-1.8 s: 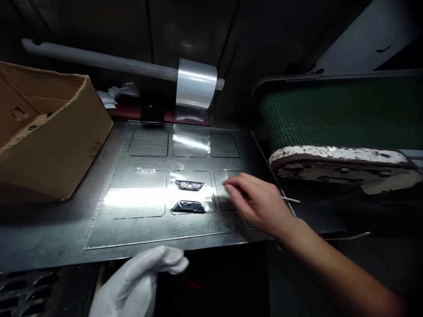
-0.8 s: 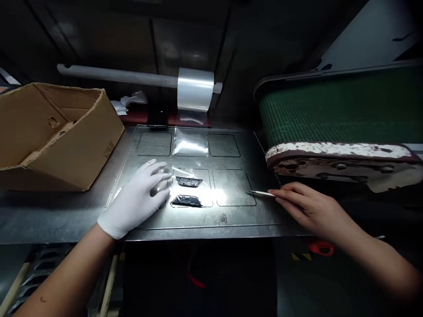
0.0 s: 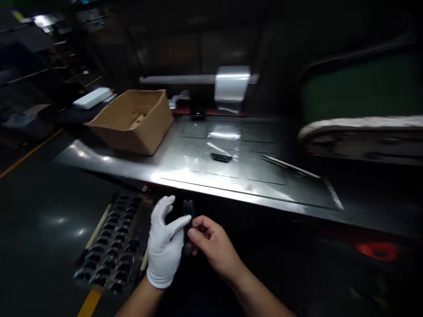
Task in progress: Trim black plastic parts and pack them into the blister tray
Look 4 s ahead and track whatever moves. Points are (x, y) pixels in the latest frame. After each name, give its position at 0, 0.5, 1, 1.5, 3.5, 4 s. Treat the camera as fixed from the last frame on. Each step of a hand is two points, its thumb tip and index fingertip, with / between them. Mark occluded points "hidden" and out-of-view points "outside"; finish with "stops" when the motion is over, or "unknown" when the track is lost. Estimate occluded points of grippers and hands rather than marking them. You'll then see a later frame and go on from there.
black plastic part: (188, 225) (137, 245) (139, 234) hidden hidden hidden
black plastic part: hidden hidden hidden hidden (348, 187) (221, 241)
left hand: (184, 224)/(187, 215) (136, 236)/(138, 239) (139, 228)/(137, 232) (165, 198)/(166, 196) (301, 197)/(301, 185) (213, 233)/(232, 228)
right hand: (192, 230)/(193, 231) (183, 246)/(185, 245) (194, 243)/(196, 243) (225, 242)/(220, 242) (412, 174)/(404, 178) (232, 232)/(237, 240)

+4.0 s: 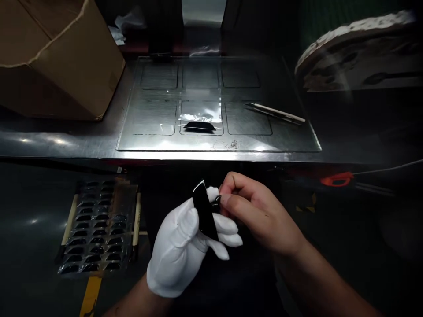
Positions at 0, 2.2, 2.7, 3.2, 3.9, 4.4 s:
black plastic part: hidden hidden hidden hidden (246, 198) (259, 192)

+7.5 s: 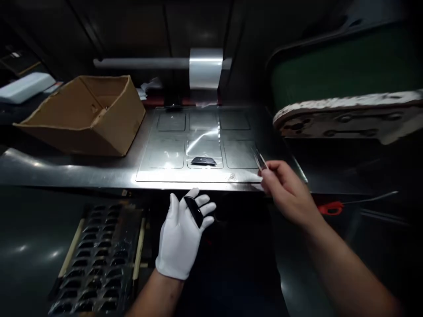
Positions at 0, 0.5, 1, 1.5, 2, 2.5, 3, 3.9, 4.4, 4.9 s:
metal trimming knife: (260, 163) (233, 222) (220, 230) (212, 236) (228, 221) (236, 219) (222, 225) (218, 243) (231, 220) (229, 217)
black plastic part: (194, 210) (203, 215) (196, 219) (199, 223) (198, 223) (204, 229) (208, 231) (206, 235) (211, 235) (216, 240)
left hand: (176, 194)/(198, 189) (183, 198)/(204, 194) (179, 203)/(202, 195) (183, 214)/(203, 202) (201, 223)/(203, 213) (206, 235)/(200, 202) (205, 235)/(204, 205) (202, 235)/(202, 208) (213, 243)/(206, 208) (218, 244)/(212, 213)
right hand: (261, 169)/(257, 168) (216, 223)/(210, 222) (206, 232)/(204, 227) (207, 239)/(206, 239) (222, 230)/(214, 217) (237, 226)/(222, 207) (226, 231)/(212, 222) (225, 251)/(208, 240) (241, 225)/(223, 210) (235, 222)/(222, 208)

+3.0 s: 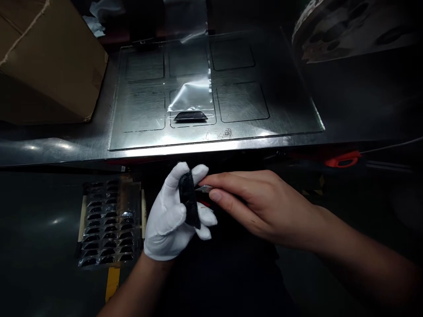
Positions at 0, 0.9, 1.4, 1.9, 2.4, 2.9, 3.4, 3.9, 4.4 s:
metal trimming knife: (206, 189) (204, 211) (213, 181) (216, 177) (228, 176) (209, 190) (197, 183) (205, 188) (215, 196)
black plastic part: (189, 199) (188, 203) (193, 204) (201, 209) (196, 195) (185, 190) (188, 191) (189, 189) (186, 186)
left hand: (185, 204)/(184, 168) (183, 204)/(183, 171) (196, 212)/(187, 170) (203, 213)/(196, 176) (200, 204)/(186, 165) (191, 196)/(188, 174) (195, 199)/(194, 174) (194, 194)/(193, 173) (190, 191)/(187, 172)
right hand: (215, 196)/(198, 187) (214, 218)/(194, 207) (235, 187)/(210, 171) (227, 184)/(211, 170) (238, 181)/(228, 176) (226, 195)/(217, 190) (213, 185)/(213, 184) (225, 192)/(227, 195) (233, 197)/(241, 205)

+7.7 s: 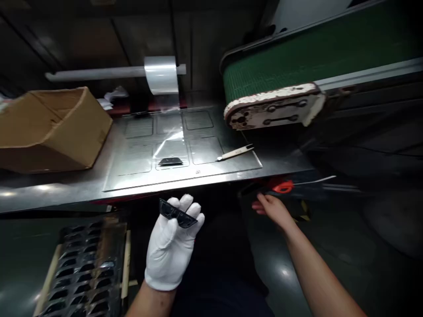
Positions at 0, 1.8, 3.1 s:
metal trimming knife: (236, 152) (230, 150) (223, 147)
black plastic part: (177, 214) (170, 147) (170, 147)
left hand: (175, 217)/(173, 200) (137, 142)/(138, 137) (166, 157)/(172, 163)
right hand: (253, 189)/(253, 196) (229, 147)/(228, 146) (227, 156)/(221, 148)

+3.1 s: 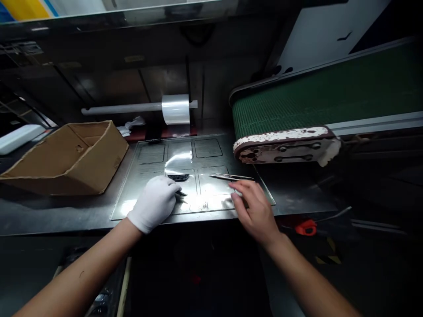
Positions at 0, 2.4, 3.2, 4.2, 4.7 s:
clear protective film strip: (178, 157) (178, 157) (180, 154) (181, 150) (181, 148)
right hand: (236, 196)/(229, 185) (182, 269)/(185, 267) (210, 268)/(204, 268) (381, 193)/(344, 189) outside

